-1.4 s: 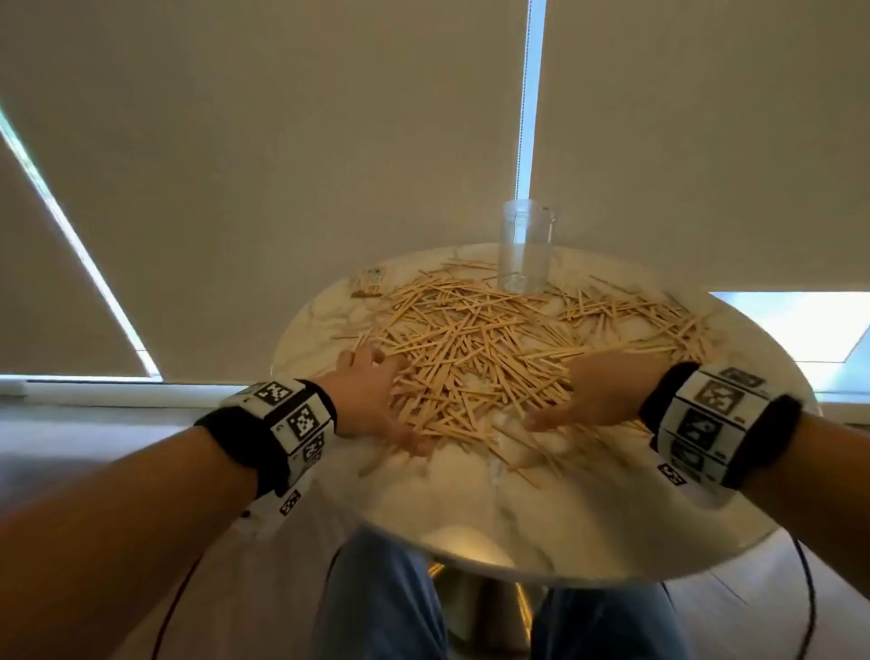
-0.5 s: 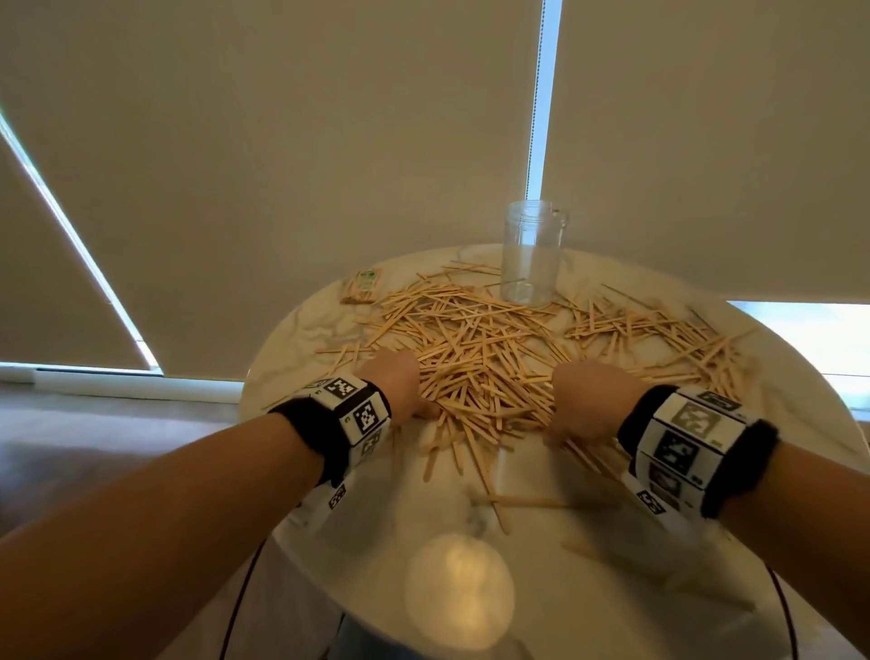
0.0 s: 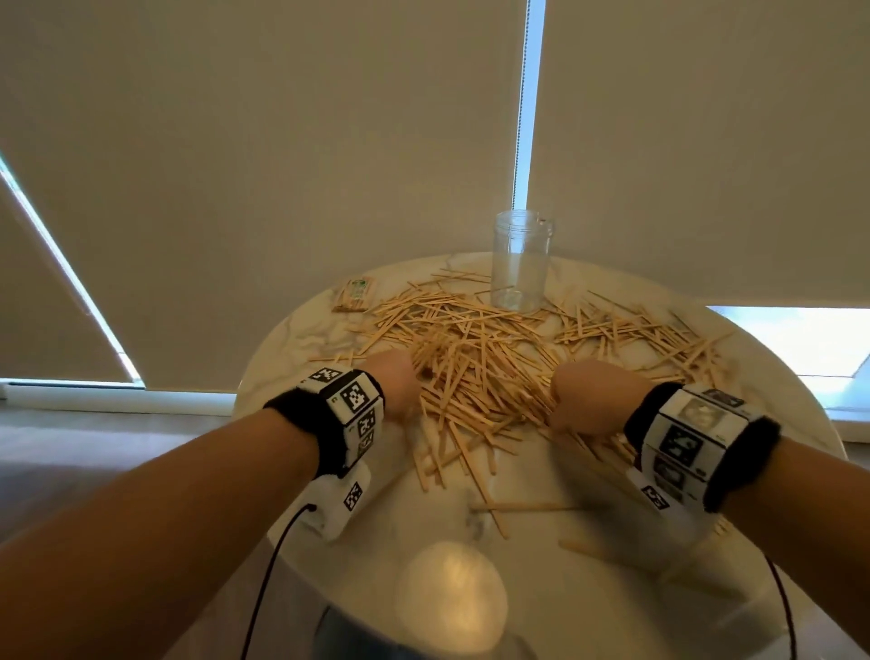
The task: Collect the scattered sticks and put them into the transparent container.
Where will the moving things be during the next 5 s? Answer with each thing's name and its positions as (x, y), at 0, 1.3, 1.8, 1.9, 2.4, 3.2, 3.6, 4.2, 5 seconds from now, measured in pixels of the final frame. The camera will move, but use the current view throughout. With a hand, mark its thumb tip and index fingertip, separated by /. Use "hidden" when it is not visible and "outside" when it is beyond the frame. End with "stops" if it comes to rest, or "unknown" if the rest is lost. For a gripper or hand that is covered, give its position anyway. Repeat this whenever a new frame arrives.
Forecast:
bundle of wooden sticks: hidden (452, 309) (435, 265) (421, 260) (427, 260) (447, 299) (441, 278) (459, 307) (494, 321)
left hand: (407, 381)/(403, 396) (461, 295)/(468, 308) (449, 257)/(457, 276) (435, 252)/(445, 268) (440, 255)/(452, 287) (458, 257)/(472, 281) (447, 256)/(471, 278) (423, 229)/(438, 247) (478, 282)/(464, 309)
right hand: (549, 414)/(574, 419) (458, 334)/(459, 341) (456, 321)/(448, 310) (435, 334)/(441, 303) (446, 350)/(461, 336) (453, 288)/(479, 262) (439, 320)/(451, 340) (486, 345)/(489, 354) (504, 335)/(514, 325)

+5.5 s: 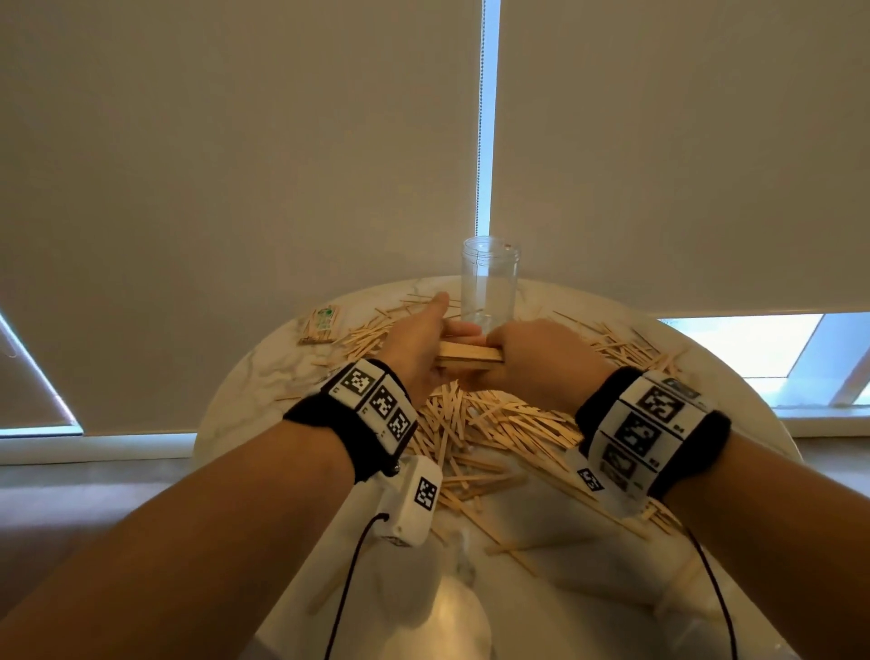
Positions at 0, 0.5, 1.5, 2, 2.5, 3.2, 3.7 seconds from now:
bundle of wooden sticks: (469, 355) (509, 232) (491, 294) stops
pile of scattered wooden sticks: (487, 406) (487, 406) (487, 406) (458, 431) (462, 434) (525, 458) (495, 424)
left hand: (442, 293)/(472, 330) (477, 256)/(453, 252) (491, 293)/(458, 288) (398, 525)/(353, 509) (377, 469)/(365, 491) (414, 374)/(432, 393) (455, 476)/(432, 472)
right hand: (456, 374)/(480, 360) (510, 226)/(547, 239) (490, 229)/(494, 236) (466, 511)/(517, 504) (510, 468)/(521, 479) (608, 566)/(605, 526) (553, 510)/(552, 507)

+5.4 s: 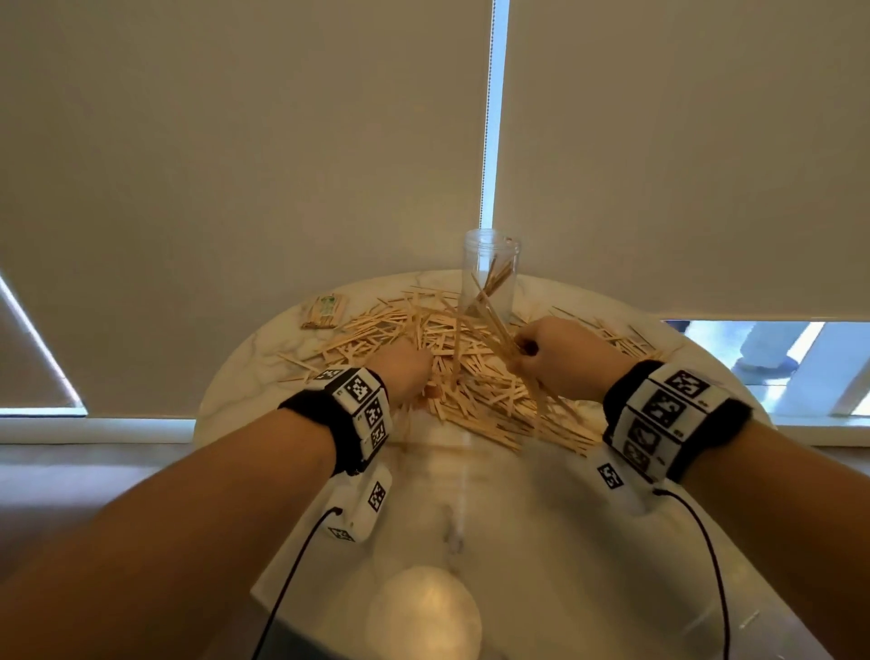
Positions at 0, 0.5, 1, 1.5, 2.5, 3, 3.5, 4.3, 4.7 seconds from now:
bundle of wooden sticks: (469, 351) (452, 312) (414, 297) (434, 294) (444, 286) (418, 271) (335, 233) (428, 297) (484, 306)
left hand: (426, 355)/(431, 370) (478, 286)/(473, 311) (425, 285)/(431, 294) (450, 279)/(458, 297) (468, 264)/(478, 292) (428, 240)/(446, 275) (355, 221)/(370, 247) (448, 289)/(449, 311) (510, 314)/(501, 334)
right hand: (503, 360)/(508, 368) (465, 344)/(459, 343) (453, 383)/(454, 364) (487, 301)/(474, 287) (469, 266)/(466, 265) (446, 374)/(443, 386) (484, 386)/(484, 405) (469, 276)/(469, 293) (481, 213)/(465, 219)

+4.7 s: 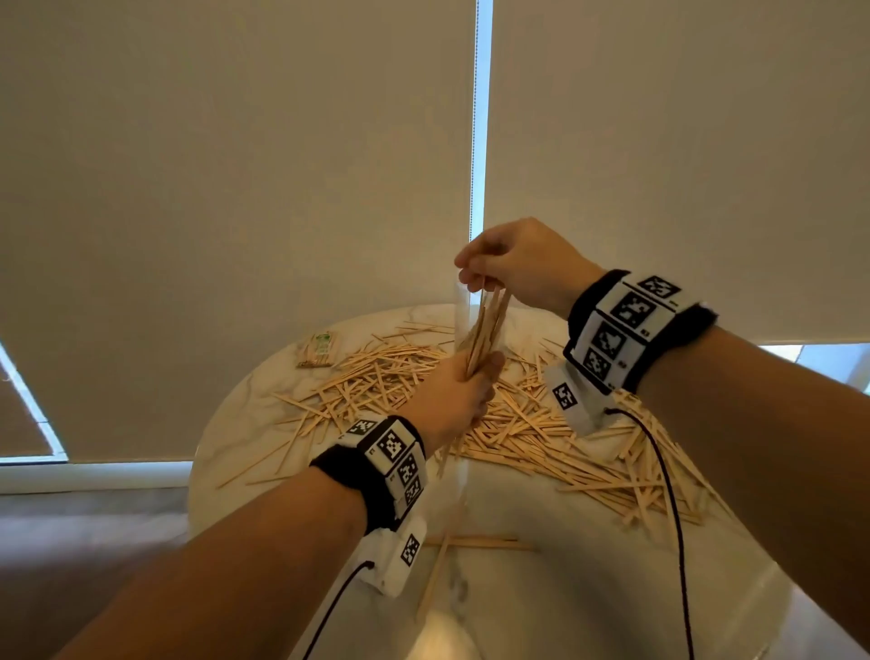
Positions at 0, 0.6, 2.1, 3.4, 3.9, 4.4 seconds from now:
bundle of wooden sticks: (480, 347) (425, 347) (483, 373) (493, 252) (481, 297) (483, 323)
left hand: (505, 354)/(498, 374) (435, 310)/(442, 326) (485, 345)/(459, 371) (478, 302)/(448, 287) (493, 307)/(476, 294) (487, 314)/(455, 294)
right hand: (474, 259)/(460, 265) (440, 357)/(466, 345) (496, 394)/(502, 377) (489, 248)/(528, 255) (482, 287)/(483, 286) (478, 267)/(481, 271)

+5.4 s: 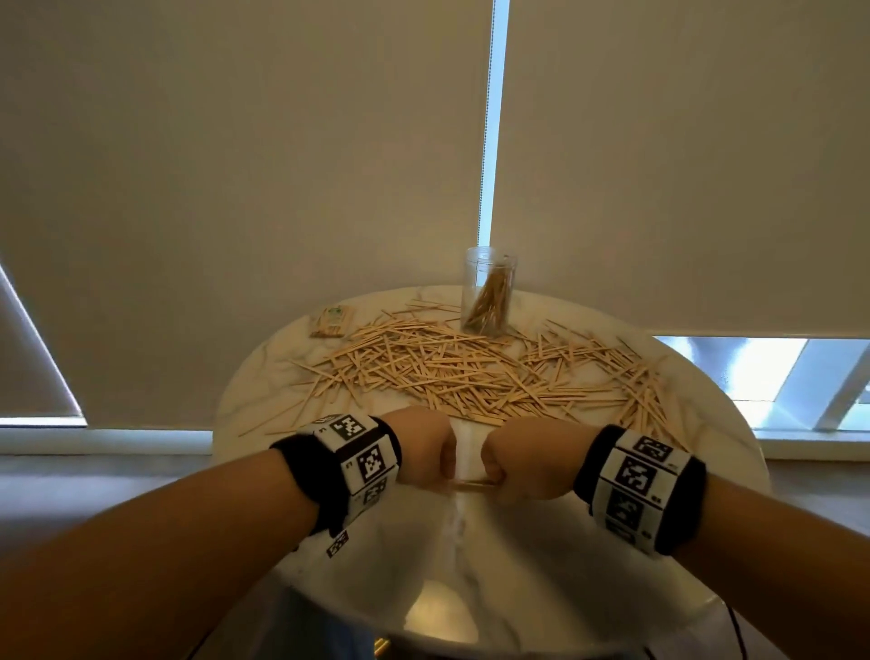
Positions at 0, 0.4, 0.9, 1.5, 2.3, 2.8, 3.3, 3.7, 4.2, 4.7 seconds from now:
bundle of wooden sticks: hidden hidden hidden hidden hidden (493, 364) (454, 329) (402, 312) (459, 326) (412, 335)
pile of scattered wooden sticks: (476, 370) (476, 370) (450, 369) (456, 368) (459, 363) (470, 356) stops
few loose wooden sticks: (470, 484) (497, 390) hidden hidden hidden hidden hidden hidden hidden hidden
left hand: (445, 480)/(449, 472) (452, 344)/(443, 383) (347, 369)/(312, 384) (389, 404)/(354, 389) (416, 389)/(398, 403) (410, 366)/(406, 387) (468, 297)/(459, 336) (410, 301)/(424, 313) (462, 318)/(476, 343) (443, 335)/(421, 354)
right hand: (496, 495)/(503, 487) (495, 396)/(499, 407) (494, 426)/(529, 409) (512, 426)/(536, 411) (517, 415)/(527, 407) (509, 368)/(521, 382) (458, 339)/(462, 354) (454, 366)/(453, 371) (464, 262)/(475, 242) (493, 349)/(536, 375)

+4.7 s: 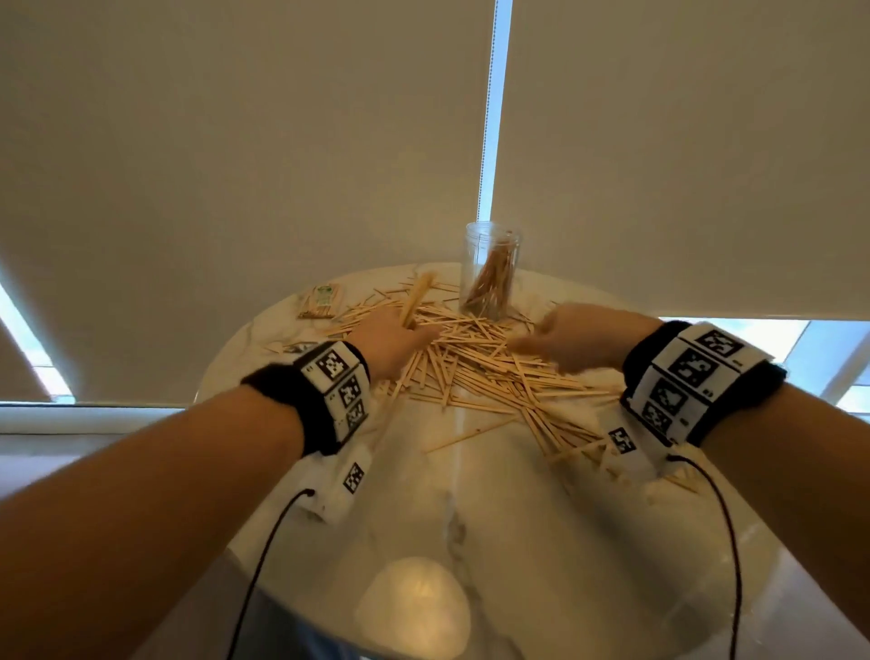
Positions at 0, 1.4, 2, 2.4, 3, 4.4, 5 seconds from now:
bundle of wooden sticks: (406, 320) hidden (413, 366) (409, 318) (427, 311) (470, 327) (422, 322)
left hand: (441, 321)/(417, 341) (416, 394)/(401, 412) (423, 370)/(425, 379) (425, 300)/(418, 337) (441, 280)/(449, 312) (497, 325)/(477, 358) (425, 280)/(433, 292)
right hand: (497, 337)/(543, 365) (544, 420)/(553, 421) (549, 405)/(559, 417) (504, 359)/(500, 369) (434, 336)/(438, 347) (477, 243)/(475, 274) (438, 333)/(458, 313)

